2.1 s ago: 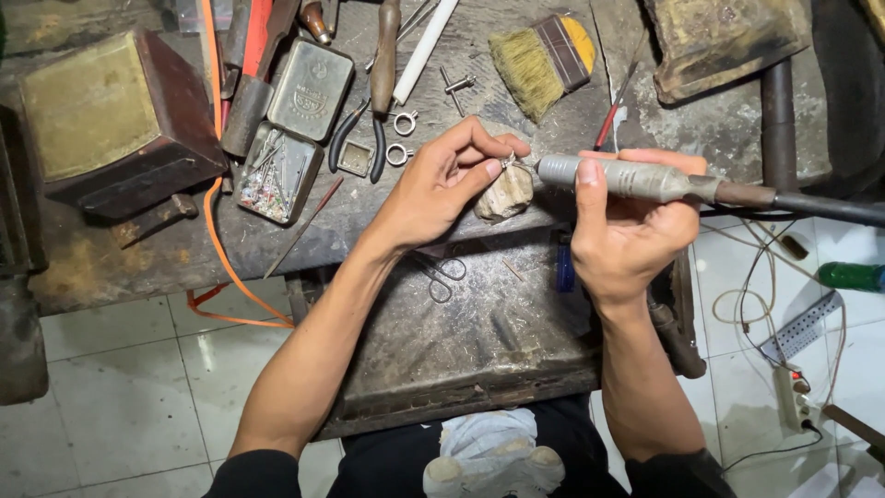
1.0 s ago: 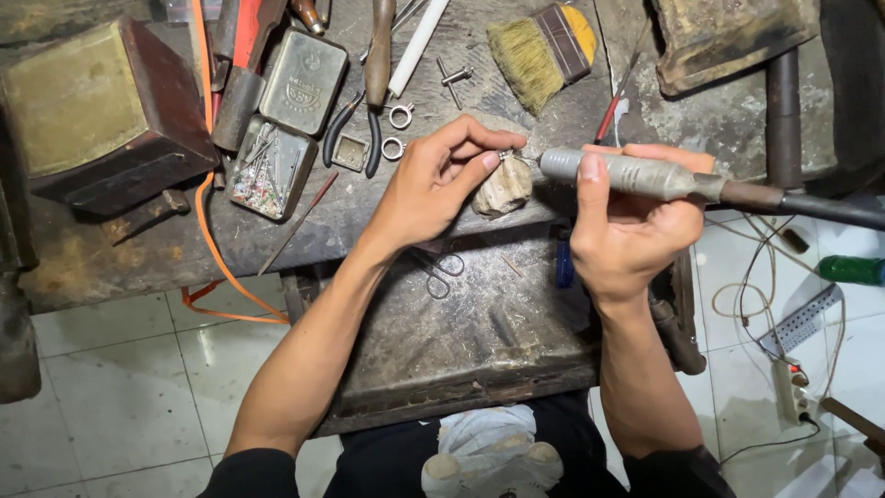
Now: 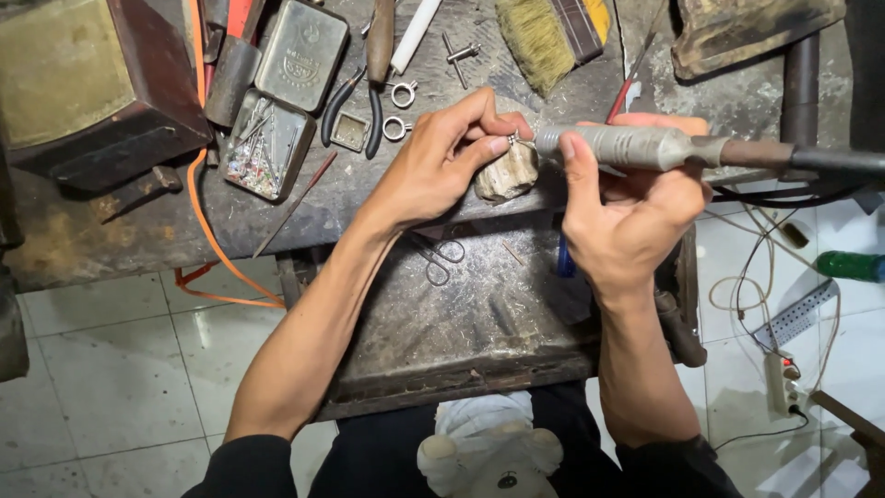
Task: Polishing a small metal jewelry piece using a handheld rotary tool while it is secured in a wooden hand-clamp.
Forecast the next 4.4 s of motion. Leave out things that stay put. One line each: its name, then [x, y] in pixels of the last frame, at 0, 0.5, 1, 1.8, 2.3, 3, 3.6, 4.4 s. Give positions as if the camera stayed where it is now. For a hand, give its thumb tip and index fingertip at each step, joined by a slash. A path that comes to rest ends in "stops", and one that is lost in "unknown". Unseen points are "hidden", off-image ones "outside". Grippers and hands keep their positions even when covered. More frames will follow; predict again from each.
right hand: [568, 134]/[617, 124] [554, 139]/[596, 134] [570, 135]/[618, 120] [567, 141]/[612, 126] [558, 148]/[610, 152] [585, 138]/[627, 133] [564, 134]/[611, 124] [568, 139]/[609, 134]

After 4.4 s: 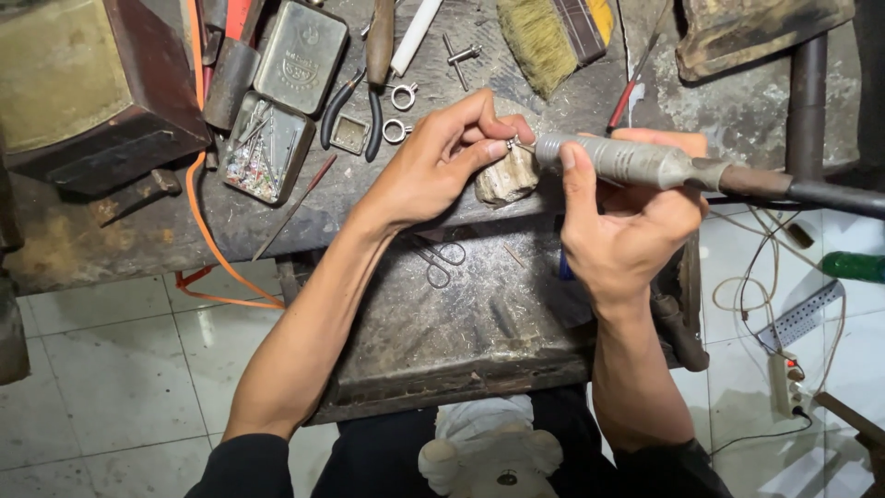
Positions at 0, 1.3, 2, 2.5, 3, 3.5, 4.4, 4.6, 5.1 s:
gray rotary tool handpiece: [628, 162] outside [700, 138] [694, 148] [668, 163] [662, 163] [660, 157] stops
left hand: [501, 144]/[484, 149] [496, 146]/[498, 143] [494, 150]/[502, 145] [499, 149]/[505, 140] [512, 153]/[515, 131] stops
right hand: [570, 145]/[611, 139] outside [678, 122]/[739, 119] [673, 140]/[707, 126] [635, 142]/[686, 134] [610, 135]/[656, 137] [612, 128]/[653, 129] [611, 125]/[652, 129] [605, 130]/[646, 130]

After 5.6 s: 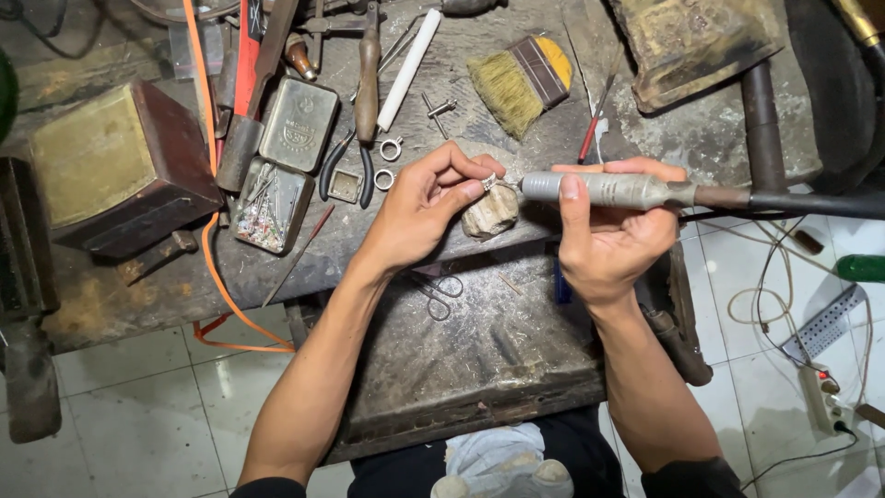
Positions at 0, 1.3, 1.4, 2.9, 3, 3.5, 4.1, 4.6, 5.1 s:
gray rotary tool handpiece: [608, 190] [606, 190] [604, 188] [596, 176] [593, 175] [595, 179] [619, 147] [520, 68] [501, 52]
left hand: [482, 186]/[487, 174] [484, 187]/[487, 175] [484, 188]/[487, 176] [488, 187]/[471, 192] [488, 186]/[470, 191] [485, 186]/[470, 190] [483, 184]/[478, 183] stops
right hand: [559, 166]/[595, 166] [542, 166]/[580, 160] [544, 167]/[582, 161] [541, 174]/[585, 155] [538, 176]/[572, 164] [543, 189]/[612, 219] [579, 137]/[608, 122] [487, 63]/[506, 56] [470, 46]/[486, 41]

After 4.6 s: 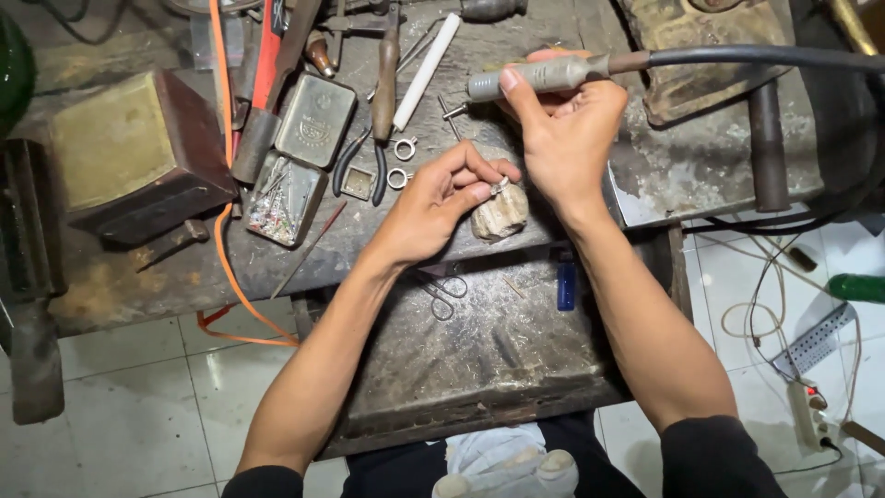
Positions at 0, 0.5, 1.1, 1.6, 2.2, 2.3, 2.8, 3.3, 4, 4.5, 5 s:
gray rotary tool handpiece: [539, 76] [522, 60] [630, 99] [642, 188] [618, 192] [617, 192] [619, 185] [618, 183] [624, 188] [615, 183] [605, 189]
right hand: [508, 70]/[526, 64] [492, 53]/[508, 49] [607, 87]/[633, 75] [617, 175]/[647, 171] [578, 181]/[613, 177] [578, 181]/[606, 175] [578, 178]/[609, 169] [571, 188]/[635, 186] [581, 175]/[620, 168] [570, 171]/[610, 163] [552, 190]/[619, 198]

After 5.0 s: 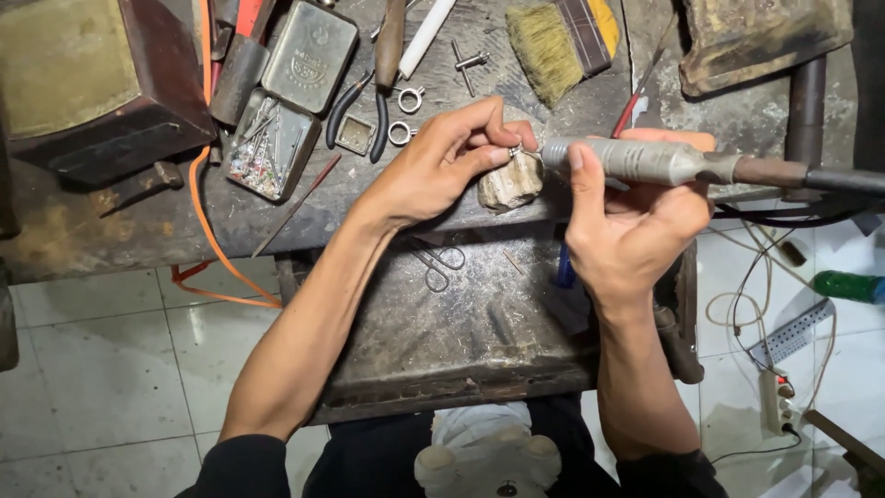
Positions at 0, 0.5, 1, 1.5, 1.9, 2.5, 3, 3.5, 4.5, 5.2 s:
gray rotary tool handpiece: [635, 162] [633, 163] [693, 130] outside outside [674, 154] [651, 168] [648, 164] [631, 156] [665, 169]
left hand: [509, 150]/[492, 153] [507, 150]/[487, 149] [506, 152]/[495, 155] [501, 153]/[498, 149] [500, 153]/[496, 151] [505, 151]/[500, 150] [507, 152]/[511, 145] [508, 153]/[510, 146] [508, 158]/[505, 152] [506, 152]/[512, 141]
right hand: [574, 158]/[649, 173] [576, 152]/[625, 137] [647, 103]/[686, 105] outside outside [628, 139]/[666, 126] [599, 147]/[639, 147] [594, 143]/[634, 140] [581, 137]/[621, 130] [608, 136]/[642, 144]

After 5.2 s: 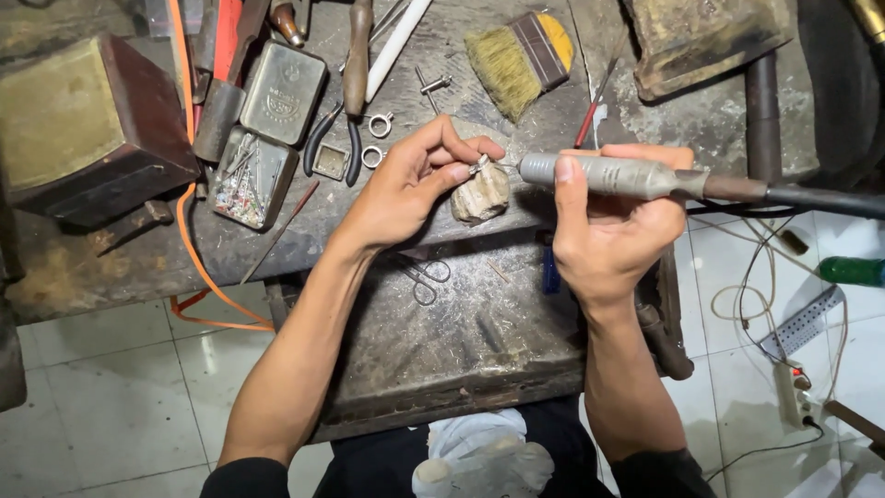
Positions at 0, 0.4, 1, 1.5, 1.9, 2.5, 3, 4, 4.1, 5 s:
gray rotary tool handpiece: [613, 176] [613, 178] [623, 181] [610, 177] [604, 178] [601, 176] [601, 178] [597, 179] stops
small silver ring: [478, 165] [474, 152] [462, 145] [476, 165] stops
left hand: [471, 169]/[475, 158] [473, 163]/[481, 120] [456, 145]/[471, 124] [473, 169]/[483, 133] [472, 172]/[480, 163] [471, 174]/[479, 162] [472, 174]/[476, 165] [471, 175]/[473, 167] [471, 175]/[475, 167] [470, 174]/[466, 174]
right hand: [558, 149]/[590, 153] [561, 151]/[594, 150] [589, 158]/[625, 159] [577, 159]/[611, 155] [568, 159]/[604, 155] [564, 159]/[600, 154] [564, 159]/[596, 156] [557, 162]/[596, 157] [557, 162]/[596, 157] [543, 159]/[577, 155]

